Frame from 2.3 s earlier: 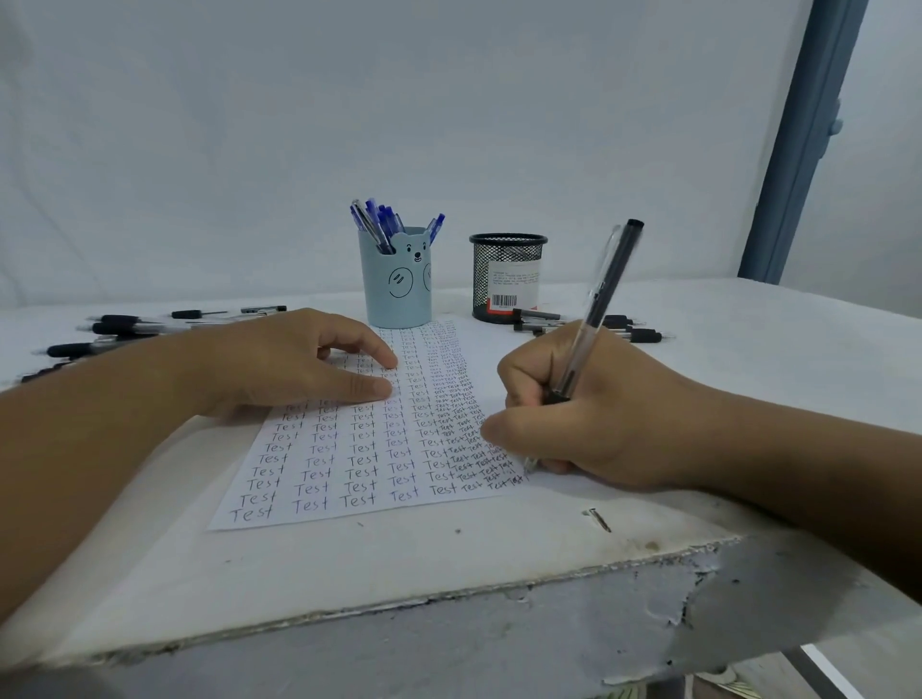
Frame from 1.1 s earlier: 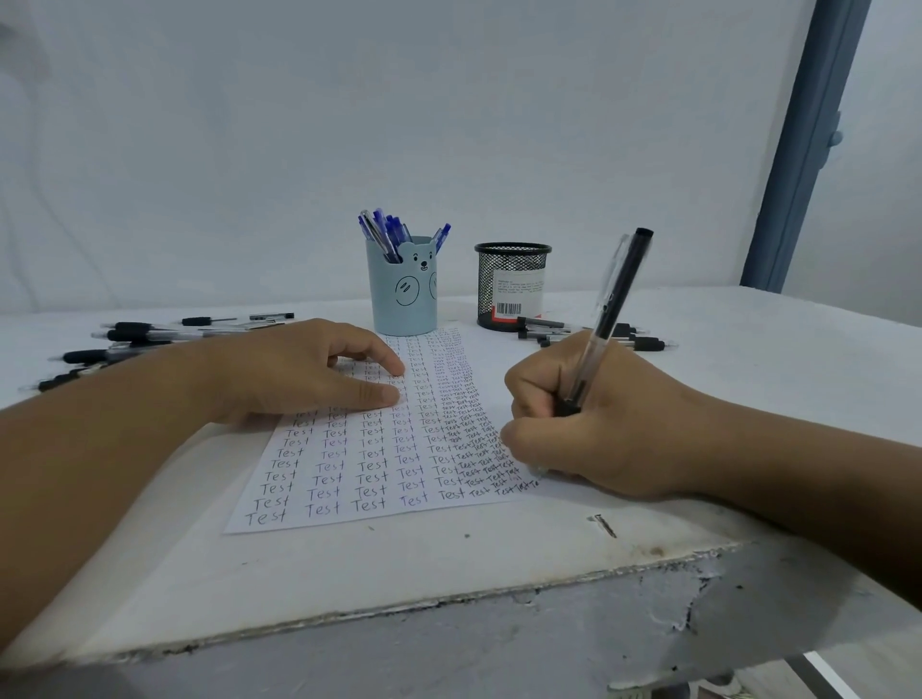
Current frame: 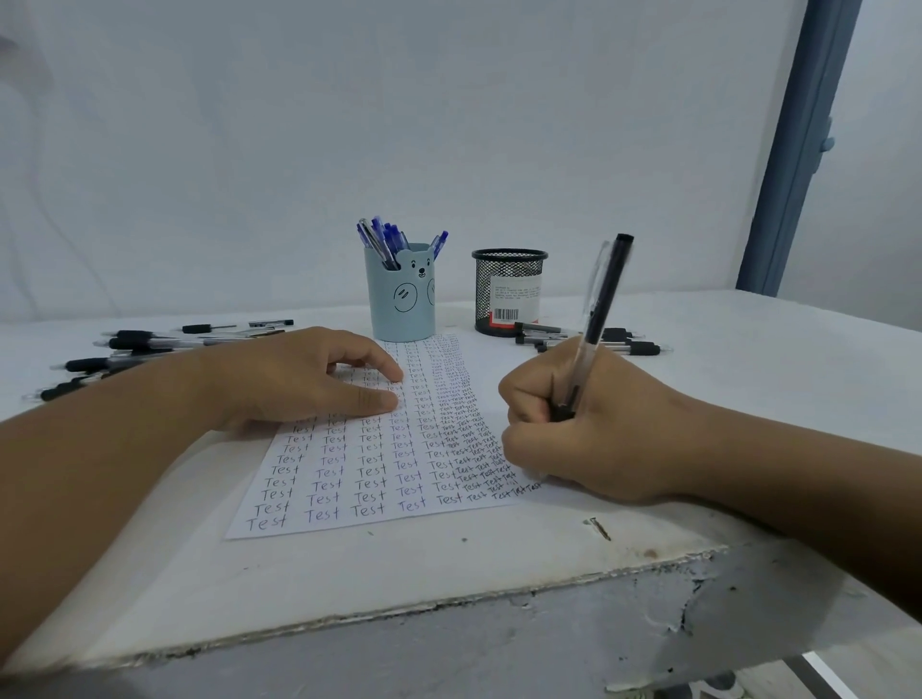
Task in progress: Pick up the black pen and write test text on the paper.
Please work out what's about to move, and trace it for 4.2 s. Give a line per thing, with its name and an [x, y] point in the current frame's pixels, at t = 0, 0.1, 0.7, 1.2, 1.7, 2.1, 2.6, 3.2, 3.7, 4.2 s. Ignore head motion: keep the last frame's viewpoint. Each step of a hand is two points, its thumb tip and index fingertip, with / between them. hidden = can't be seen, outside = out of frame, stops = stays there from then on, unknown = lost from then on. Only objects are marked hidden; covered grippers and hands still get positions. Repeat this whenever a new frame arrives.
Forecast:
black pen with clear barrel: [585, 353] [588, 351] [508, 255] [511, 308] [582, 341] [583, 347] [592, 345] [606, 342] stops
black pen with clear barrel: hidden hidden hidden hidden hidden hidden hidden [166, 392] [243, 282] [301, 292]
left hand: [401, 405]/[409, 384] [402, 405]/[408, 386] [398, 406]/[408, 382] [397, 410]/[405, 386] [396, 408]/[407, 383] [395, 408]/[406, 380] [392, 382]/[393, 368] [220, 409]/[232, 385] [243, 223]/[260, 244] [244, 227]/[243, 241]
right hand: [511, 435]/[567, 430] [500, 425]/[565, 424] [503, 281]/[496, 307] [528, 314]/[534, 340] [575, 355]/[569, 344] [613, 346]/[579, 347] [506, 347]/[494, 349] [366, 387]/[364, 398] [377, 386]/[365, 393] [398, 339]/[383, 332]

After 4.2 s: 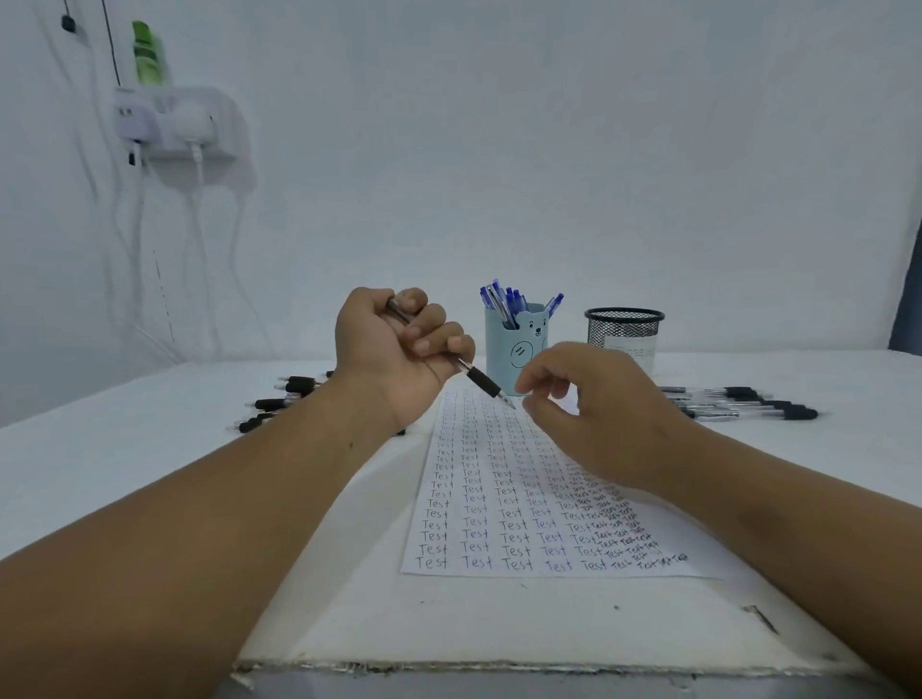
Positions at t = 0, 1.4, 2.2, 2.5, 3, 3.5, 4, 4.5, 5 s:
black pen with clear barrel: [449, 355] [788, 441] [758, 447] [758, 449] [767, 448] [765, 446] [767, 445] [786, 409] [655, 390]
left hand: [408, 301]/[410, 313] [561, 507]/[569, 455] [562, 509]/[571, 458] [560, 510]/[569, 459] [562, 510]/[571, 459] [561, 510]/[569, 457] stops
right hand: [528, 398]/[516, 392] [639, 489]/[716, 513] [635, 509]/[712, 526] [634, 509]/[708, 527] [641, 506]/[719, 523] [650, 508]/[721, 520] [656, 507]/[728, 513] [644, 403]/[681, 450] [623, 393]/[660, 421]

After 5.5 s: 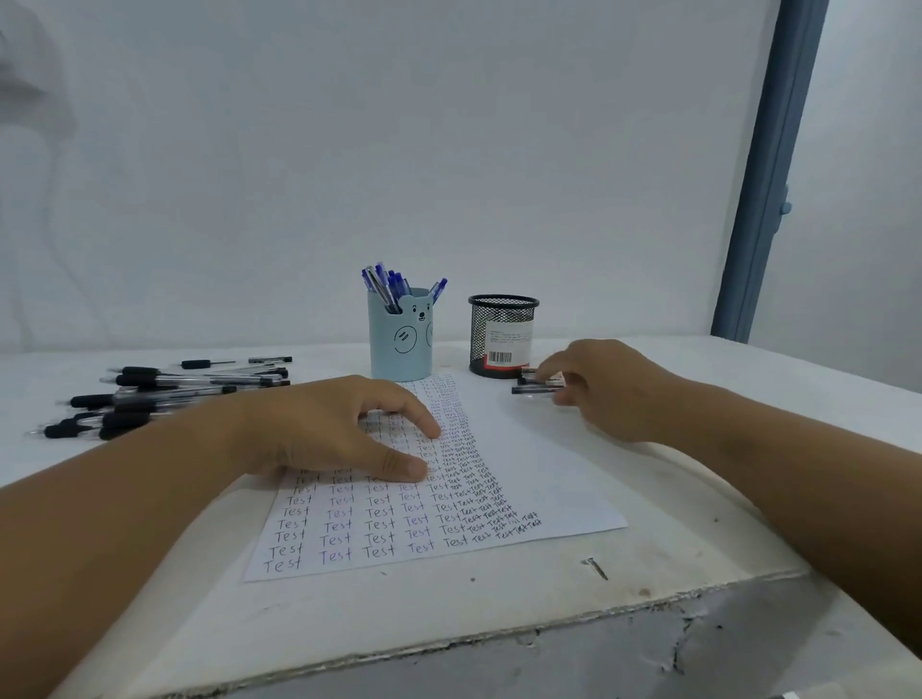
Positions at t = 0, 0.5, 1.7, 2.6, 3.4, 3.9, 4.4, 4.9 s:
black pen with clear barrel: [552, 389] [568, 393] [601, 392] [601, 392] [601, 392] hidden hidden hidden
black pen with clear barrel: hidden hidden [190, 423] [281, 339] [323, 352] [473, 335] [574, 387] [568, 398]
left hand: [427, 486]/[444, 435] [430, 486]/[446, 436] [263, 421]/[274, 403] [244, 271]/[260, 287] [277, 299]/[279, 310] [403, 338]/[403, 378] [411, 449]/[407, 426] [406, 452]/[409, 428]
right hand: [560, 389]/[546, 394] [581, 384]/[565, 384] [396, 413]/[383, 419] [398, 408]/[387, 412] [363, 398]/[368, 393] [450, 405]/[460, 416] [493, 450]/[545, 458] [494, 464]/[545, 474]

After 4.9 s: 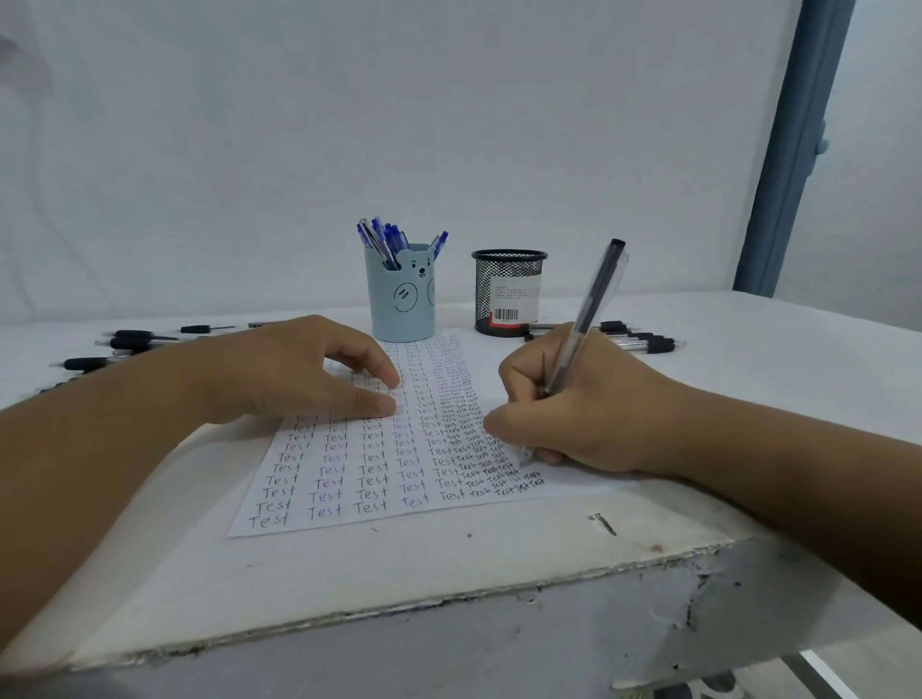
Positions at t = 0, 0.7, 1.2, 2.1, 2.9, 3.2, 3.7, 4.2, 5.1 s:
black pen with clear barrel: [573, 346] [575, 345] [577, 343] [578, 340] [502, 340] [498, 345] [591, 352] [598, 357] [607, 350]
left hand: [402, 409]/[407, 385] [404, 410]/[409, 387] [404, 408]/[407, 389] [403, 409]/[407, 389] [404, 409]/[405, 390] [404, 408]/[404, 391] [400, 406]/[403, 388] [400, 406]/[404, 386] [238, 401]/[256, 381]
right hand: [495, 419]/[548, 427] [495, 417]/[554, 419] [499, 418]/[555, 414] [496, 412]/[563, 409] [489, 350]/[480, 331] [486, 359]/[484, 352] [590, 360]/[582, 353] [628, 345]/[591, 344] [376, 382]/[367, 391]

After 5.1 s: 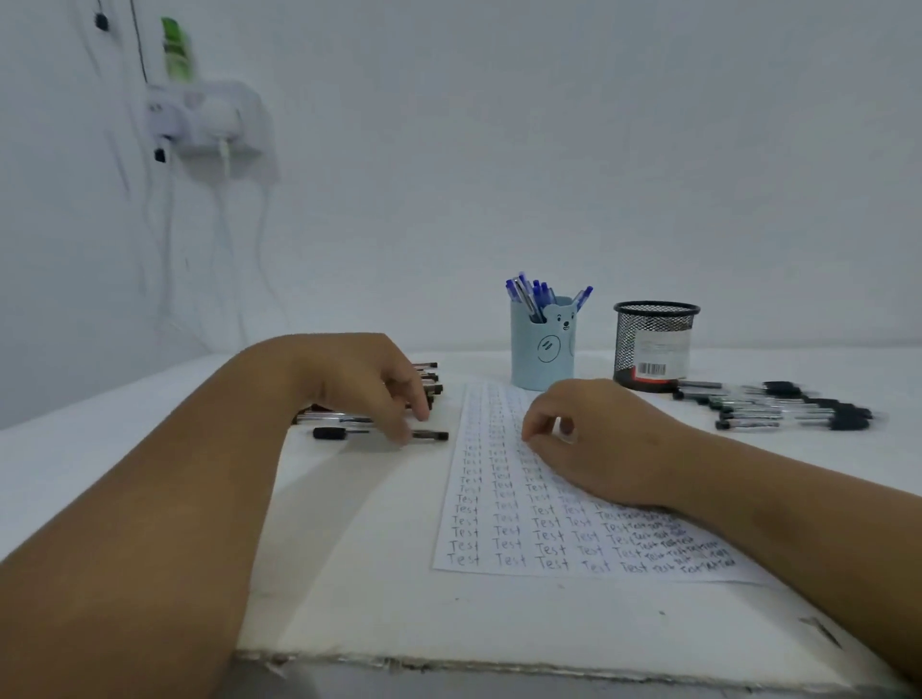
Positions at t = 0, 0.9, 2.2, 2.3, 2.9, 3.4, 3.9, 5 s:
black pen with clear barrel: [379, 434] [428, 359] [768, 424] [769, 425] [769, 429] [776, 426] [777, 424] [801, 368]
left hand: [412, 440]/[425, 422] [401, 298]/[405, 314] [575, 472]/[568, 436] [574, 474]/[569, 435] [565, 469]/[562, 440] stops
right hand: [530, 433]/[520, 440] [545, 442]/[533, 439] [648, 479]/[732, 488] [661, 481]/[731, 494] [670, 493]/[732, 497] [671, 491]/[737, 496] [676, 493]/[737, 491] [695, 333]/[709, 404]

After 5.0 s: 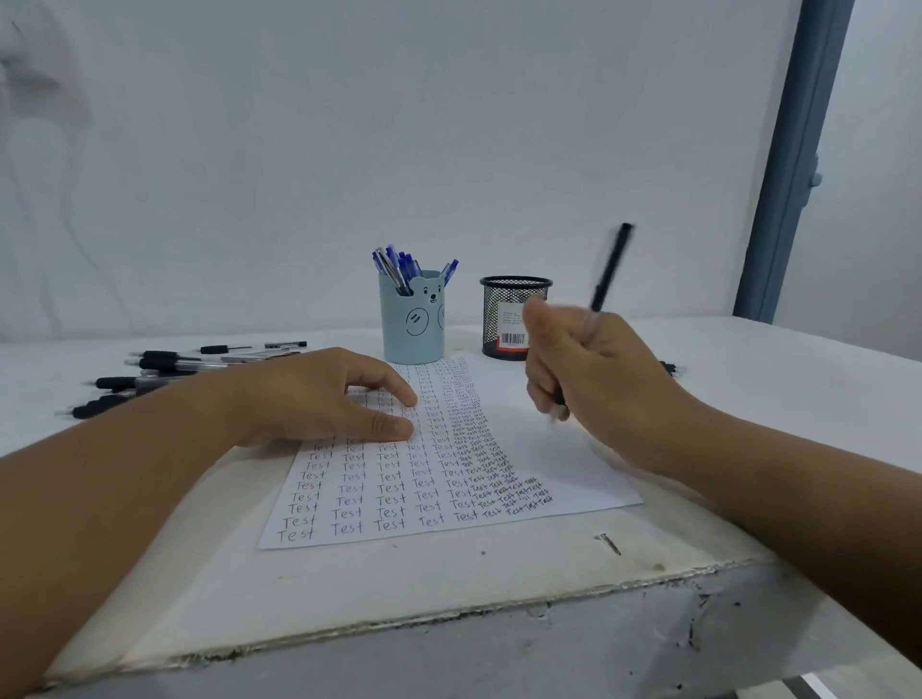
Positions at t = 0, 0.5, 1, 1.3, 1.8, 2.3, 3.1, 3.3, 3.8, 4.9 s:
black pen with clear barrel: [591, 320] [517, 389] [575, 370] [621, 388] [629, 387] [638, 386] stops
black pen with clear barrel: hidden hidden hidden hidden hidden hidden [210, 383] [257, 323] [302, 330] [589, 360]
left hand: [416, 434]/[420, 409] [416, 437]/[422, 407] [421, 440]/[423, 407] [418, 440]/[425, 407] [418, 424]/[418, 404] [255, 394]/[276, 378] [264, 358]/[266, 370] [280, 249]/[286, 258] [243, 274]/[244, 259] [421, 415]/[420, 402]
right hand: [521, 295]/[539, 362] [504, 387]/[505, 397] [572, 384]/[559, 372] [619, 388]/[600, 388] [542, 373]/[513, 372] [402, 405]/[392, 413] [400, 407]/[395, 417] [400, 405]/[393, 415] [401, 366]/[387, 375] [499, 429]/[558, 436]

